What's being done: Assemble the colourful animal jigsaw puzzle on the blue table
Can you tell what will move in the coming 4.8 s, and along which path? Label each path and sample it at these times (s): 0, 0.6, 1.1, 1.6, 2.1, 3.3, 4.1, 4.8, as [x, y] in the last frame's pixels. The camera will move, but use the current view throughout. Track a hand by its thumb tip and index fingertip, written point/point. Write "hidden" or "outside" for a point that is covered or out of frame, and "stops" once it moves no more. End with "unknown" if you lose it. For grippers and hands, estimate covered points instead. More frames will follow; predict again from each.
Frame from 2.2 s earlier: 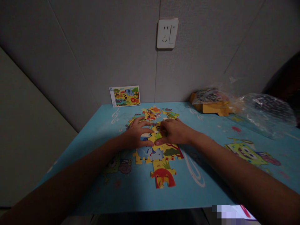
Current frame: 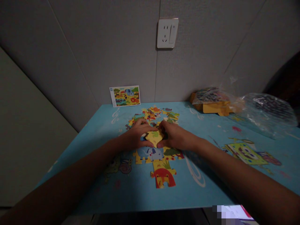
yellow puzzle piece with green plant: [154, 137] [150, 120] [135, 118] stops
orange and yellow corner puzzle piece: [154, 111] [154, 111] [154, 111] [150, 108] [152, 131] [161, 139] [171, 186] [170, 196]
left hand: [153, 148]/[159, 130] [148, 130]/[152, 122] [140, 122]/[138, 116] [139, 122]/[138, 116] [145, 132]/[155, 124] [152, 157]/[160, 127] [151, 168]/[163, 139] [150, 159]/[161, 139]
right hand: [158, 146]/[159, 131] [157, 132]/[160, 123] [164, 118]/[167, 118] [149, 109]/[155, 105] [157, 138]/[154, 133] [167, 147]/[164, 132] [173, 181]/[185, 181] [169, 187]/[188, 185]

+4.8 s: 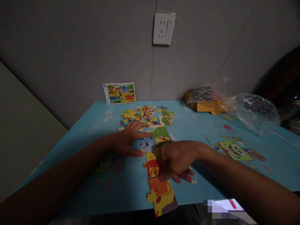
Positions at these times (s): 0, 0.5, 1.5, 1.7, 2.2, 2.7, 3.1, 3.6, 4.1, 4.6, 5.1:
orange and yellow corner puzzle piece: [162, 194] [161, 194] [180, 171] [180, 165] [176, 170] [172, 171] [175, 170] [172, 160] [176, 173] [178, 150] [169, 113]
left hand: [143, 157]/[155, 137] [142, 156]/[154, 137] [143, 158]/[154, 137] [142, 157]/[154, 137] [141, 156]/[153, 137] [141, 155]/[152, 136] [140, 155]/[152, 136] [140, 155]/[152, 137] [141, 155]/[152, 136] [140, 154]/[153, 136] [143, 141]/[150, 133]
right hand: [162, 185]/[180, 183] [163, 183]/[182, 184] [183, 179]/[184, 163] [179, 168]/[183, 159] [175, 165]/[179, 160] [169, 165]/[177, 158] [171, 164]/[181, 155] [169, 153]/[179, 148] [170, 165]/[182, 157] [175, 143]/[181, 142] [171, 110]/[179, 115]

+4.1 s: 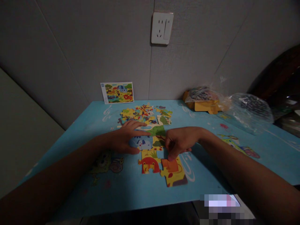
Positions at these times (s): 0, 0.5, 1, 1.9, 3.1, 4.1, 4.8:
yellow puzzle piece with green plant: [127, 113] [127, 113] [127, 113] [133, 112] [141, 124] hidden hidden
orange and yellow corner puzzle piece: [173, 172] [176, 149] [167, 112] hidden hidden hidden hidden
left hand: [139, 154]/[151, 136] [139, 153]/[151, 136] [141, 141]/[148, 132] [128, 112]/[127, 107] [139, 120]/[138, 120] [132, 120]/[133, 116] [139, 122]/[139, 110]
right hand: [168, 164]/[179, 156] [173, 142]/[179, 141] [169, 109]/[176, 115] [157, 109]/[158, 108] [146, 117]/[152, 120] [147, 120]/[148, 116] [149, 118]/[147, 114]

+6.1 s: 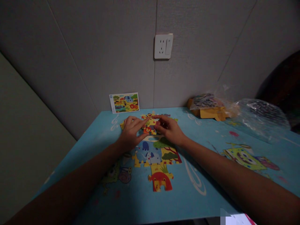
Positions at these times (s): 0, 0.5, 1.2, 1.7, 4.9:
lion face puzzle piece: [151, 128] [163, 148] [182, 179] [181, 177] hidden
left hand: [149, 133]/[149, 119] [158, 158]/[162, 138] [158, 173]/[165, 171] [159, 172]/[170, 174] [136, 128]/[139, 128]
right hand: [155, 127]/[151, 119] [161, 141]/[162, 140] [177, 174]/[174, 163] [173, 173]/[173, 161] unknown

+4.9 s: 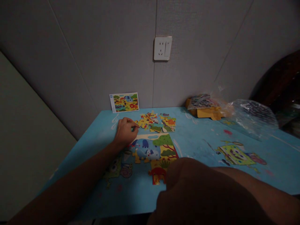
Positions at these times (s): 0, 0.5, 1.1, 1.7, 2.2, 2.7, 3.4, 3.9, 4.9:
orange and yellow corner puzzle piece: [169, 121] [169, 121] [169, 121] hidden hidden hidden [167, 122] [152, 126] [143, 121]
green and yellow puzzle piece: [156, 129] [156, 129] [156, 129] [156, 129] [151, 124] [142, 125] [134, 125] hidden hidden
left hand: [135, 127]/[138, 127] [136, 127]/[138, 126] [135, 127]/[135, 119] [141, 132]/[147, 119] [146, 136]/[147, 116] [144, 131]/[141, 118] [136, 128]/[131, 121] [146, 133]/[146, 117] [143, 128]/[137, 121]

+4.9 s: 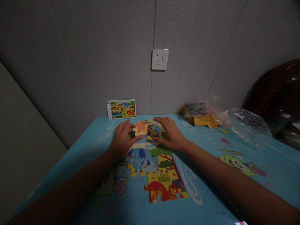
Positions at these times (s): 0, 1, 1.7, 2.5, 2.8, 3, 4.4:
orange and yellow corner puzzle piece: [141, 129] [148, 136] [155, 165] [179, 206] [179, 203] [176, 196] [175, 197]
left hand: [141, 137]/[135, 129] [145, 146]/[145, 130] [150, 185]/[150, 156] [162, 215]/[175, 190] [159, 199]/[173, 186] [157, 195]/[173, 175] [155, 181]/[166, 186]
right hand: [154, 140]/[152, 122] [152, 139]/[159, 143] [159, 165]/[167, 168] [190, 210]/[195, 199] [190, 205]/[193, 194] [186, 198]/[191, 189] [181, 196]/[189, 186]

